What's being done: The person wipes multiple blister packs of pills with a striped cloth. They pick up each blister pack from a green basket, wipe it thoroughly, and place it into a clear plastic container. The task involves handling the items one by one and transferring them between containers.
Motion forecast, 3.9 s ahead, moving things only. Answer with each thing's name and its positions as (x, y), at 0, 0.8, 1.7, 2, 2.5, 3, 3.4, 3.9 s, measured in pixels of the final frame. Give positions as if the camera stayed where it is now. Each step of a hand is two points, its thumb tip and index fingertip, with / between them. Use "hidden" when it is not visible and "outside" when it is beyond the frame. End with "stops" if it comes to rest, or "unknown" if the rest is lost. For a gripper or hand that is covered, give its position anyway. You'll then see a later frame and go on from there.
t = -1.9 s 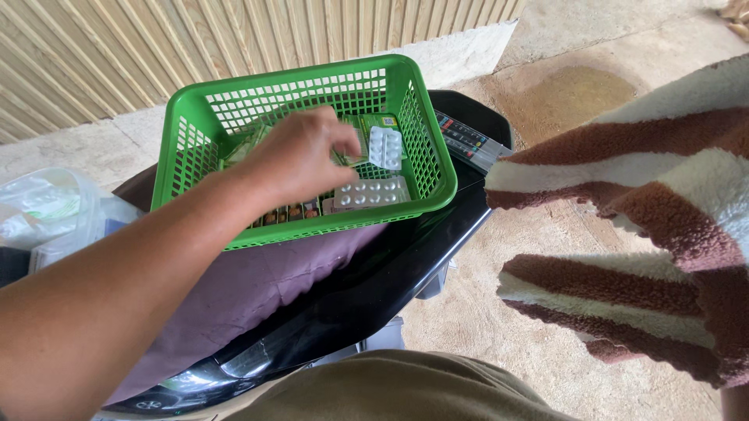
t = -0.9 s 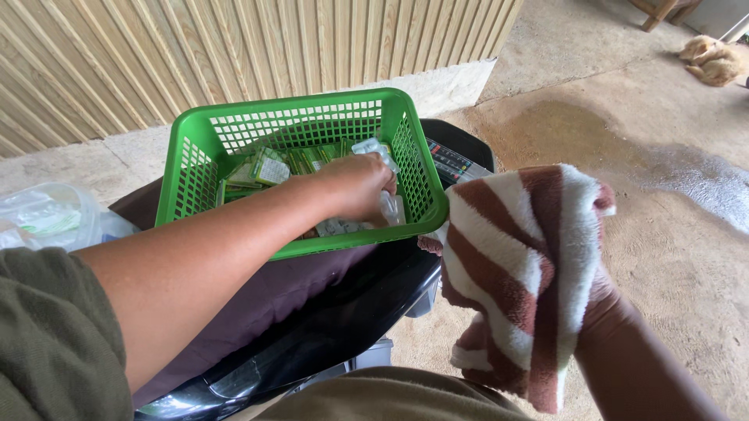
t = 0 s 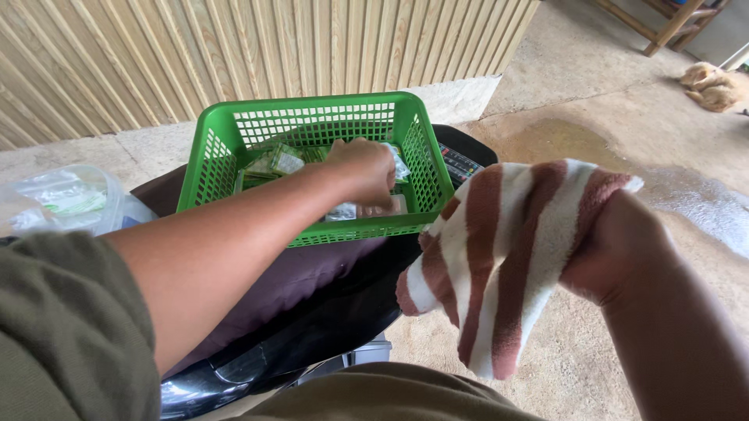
brown and white striped cloth: (509, 257) (540, 223) (430, 302) (441, 334) (404, 366) (322, 354) (268, 332) (227, 306)
clear plastic container: (68, 208) (68, 208) (68, 208) (68, 208) (68, 208) (98, 267) outside outside
blister pack of pink pills: (382, 207) (317, 119) (277, 106) (387, 241) (395, 264) (325, 265) (249, 251) (151, 237)
left hand: (383, 203)/(384, 194) (294, 95)/(314, 105) (277, 154)/(282, 101) (354, 275)/(357, 236) (49, 268)/outside (83, 332)/(101, 332) outside (79, 250)/(131, 236)
right hand: (572, 161)/(521, 168) (642, 108)/(565, 98) (473, 185)/(422, 195) (457, 206)/(378, 231) (429, 239)/(413, 256) (354, 243)/(335, 255) (288, 222)/(271, 234) (223, 182)/(212, 192)

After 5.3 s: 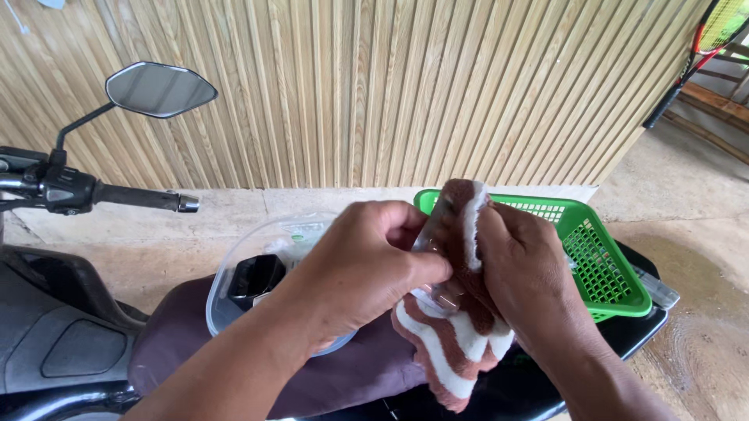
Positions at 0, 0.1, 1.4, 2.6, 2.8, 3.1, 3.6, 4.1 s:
brown and white striped cloth: (456, 310) (456, 310) (459, 305) (468, 293) (476, 301) (475, 290) (455, 284) (459, 303)
blister pack of pink pills: (435, 257) (432, 258) (450, 174) (444, 161) (464, 212) (447, 199) (422, 208) (422, 206)
left hand: (439, 264)/(441, 245) (441, 262)/(437, 251) (445, 197)/(445, 205) (434, 161)/(447, 161) (445, 206)/(451, 207) (436, 197)/(441, 198) (409, 175)/(413, 195) (420, 204)/(428, 194)
right hand: (481, 203)/(455, 224) (472, 208)/(453, 222) (469, 197)/(471, 227) (511, 194)/(487, 199) (523, 191)/(501, 196) (497, 193)/(476, 195) (487, 190)/(474, 204) (487, 229)/(465, 236)

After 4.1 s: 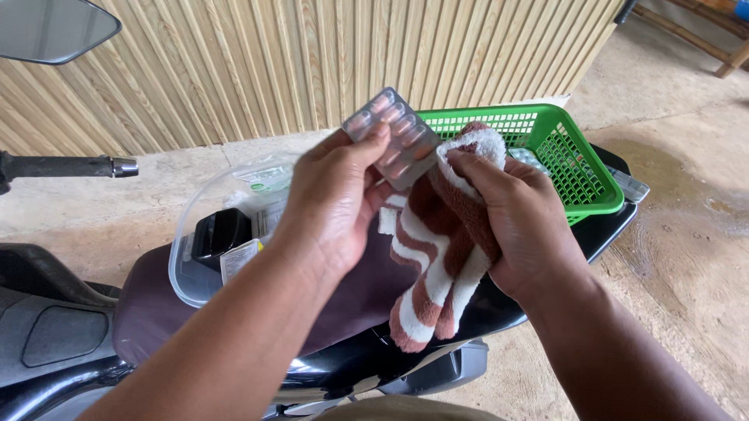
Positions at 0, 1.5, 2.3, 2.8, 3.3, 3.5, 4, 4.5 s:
brown and white striped cloth: (442, 234) (470, 182) (404, 212) (365, 227) (352, 230) (371, 233) (500, 266) (461, 338)
blister pack of pink pills: (392, 138) (382, 198) hidden hidden hidden hidden (240, 129) (314, 218)
left hand: (389, 135)/(397, 124) (383, 134)/(411, 154) (345, 138)/(427, 154) (314, 141)/(390, 161) (299, 174)/(358, 167) (308, 140)/(369, 145) (212, 103)/(247, 98) (296, 226)/(275, 215)
right hand: (463, 152)/(441, 164) (409, 200)/(417, 202) (381, 184)/(391, 210) (353, 219)/(353, 231) (335, 234)/(336, 242) (349, 216)/(355, 222) (542, 156)/(501, 179) (424, 256)/(424, 255)

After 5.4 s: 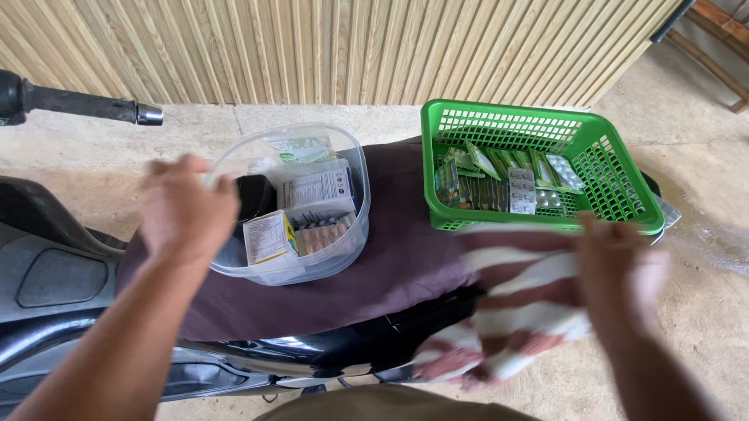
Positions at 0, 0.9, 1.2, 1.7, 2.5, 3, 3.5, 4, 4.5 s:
brown and white striped cloth: (515, 304) (523, 343) (551, 318) (602, 349) (643, 325) (686, 318) (607, 318) (562, 329) (564, 334)
green plastic basket: (538, 170) (540, 185) (621, 170) (718, 214) outside outside (675, 170) (612, 182) (601, 171)
clear plastic container: (289, 205) (268, 212) (335, 170) (399, 171) (421, 177) stops
plastic-wrapped remote control: (667, 213) (667, 213) (667, 213) (667, 213) (596, 189) (554, 189) (428, 115) (277, 229) (297, 235)
left hand: (235, 184)/(212, 182) (186, 252)/(204, 270) (285, 234)/(283, 242) (414, 197)/(406, 207) (569, 195)/(525, 209) (531, 186)/(498, 184) (345, 86)/(308, 69) (269, 236)/(216, 213) (227, 239)/(214, 244)
right hand: (585, 226)/(590, 249) (575, 265)/(562, 280) (635, 246)/(621, 257) (715, 283)/(691, 295) outside/(732, 267) outside/(728, 253) (674, 224)/(645, 240) (611, 233)/(589, 247) (615, 231)/(574, 262)

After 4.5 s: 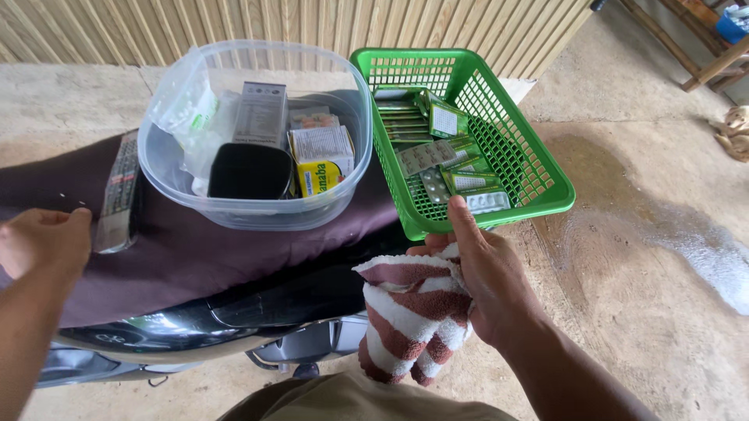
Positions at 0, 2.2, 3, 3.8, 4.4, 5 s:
brown and white striped cloth: (412, 313) (366, 317) (538, 252) (666, 236) (546, 193) (520, 237)
small white blister pack: (485, 202) (485, 202) hidden (519, 96) (549, 43) (494, 83)
right hand: (464, 204)/(434, 238) (375, 279)/(366, 259) (613, 215)/(572, 224) (745, 120)/(732, 131) (580, 76)/(558, 73) (526, 87)/(484, 100)

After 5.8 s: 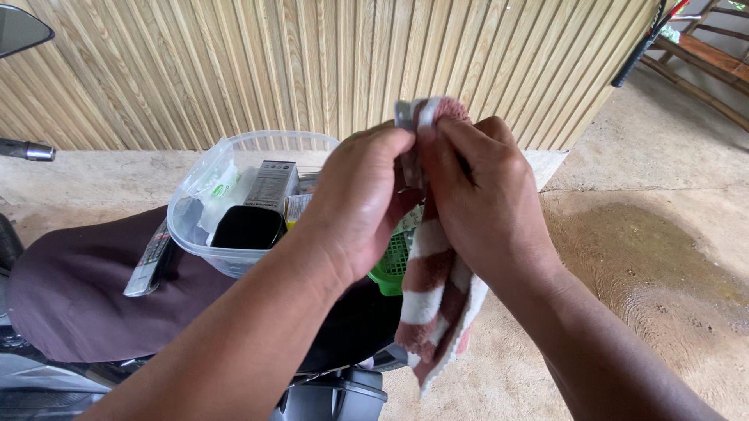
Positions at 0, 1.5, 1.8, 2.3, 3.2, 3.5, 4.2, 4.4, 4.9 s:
brown and white striped cloth: (435, 269) (443, 259) (446, 264) (414, 271) (458, 236) (441, 290) (454, 301) (420, 249) (449, 307)
small white blister pack: (407, 140) (387, 150) (387, 136) (382, 115) (399, 128) (375, 144) (397, 146) (406, 136) (394, 153)
left hand: (408, 128)/(441, 131) (359, 92)/(415, 113) (356, 84)/(427, 93) (373, 74)/(431, 90) (386, 74)/(421, 79) (349, 90)/(415, 103) (338, 70)/(435, 103) (341, 70)/(429, 100) (339, 75)/(429, 108)
right hand: (431, 144)/(423, 155) (443, 152)/(429, 155) (440, 159)/(427, 164) (405, 172)/(406, 160) (458, 153)/(455, 124) (424, 217)/(402, 146) (438, 228)/(430, 148) (427, 229)/(412, 146) (437, 230)/(424, 147)

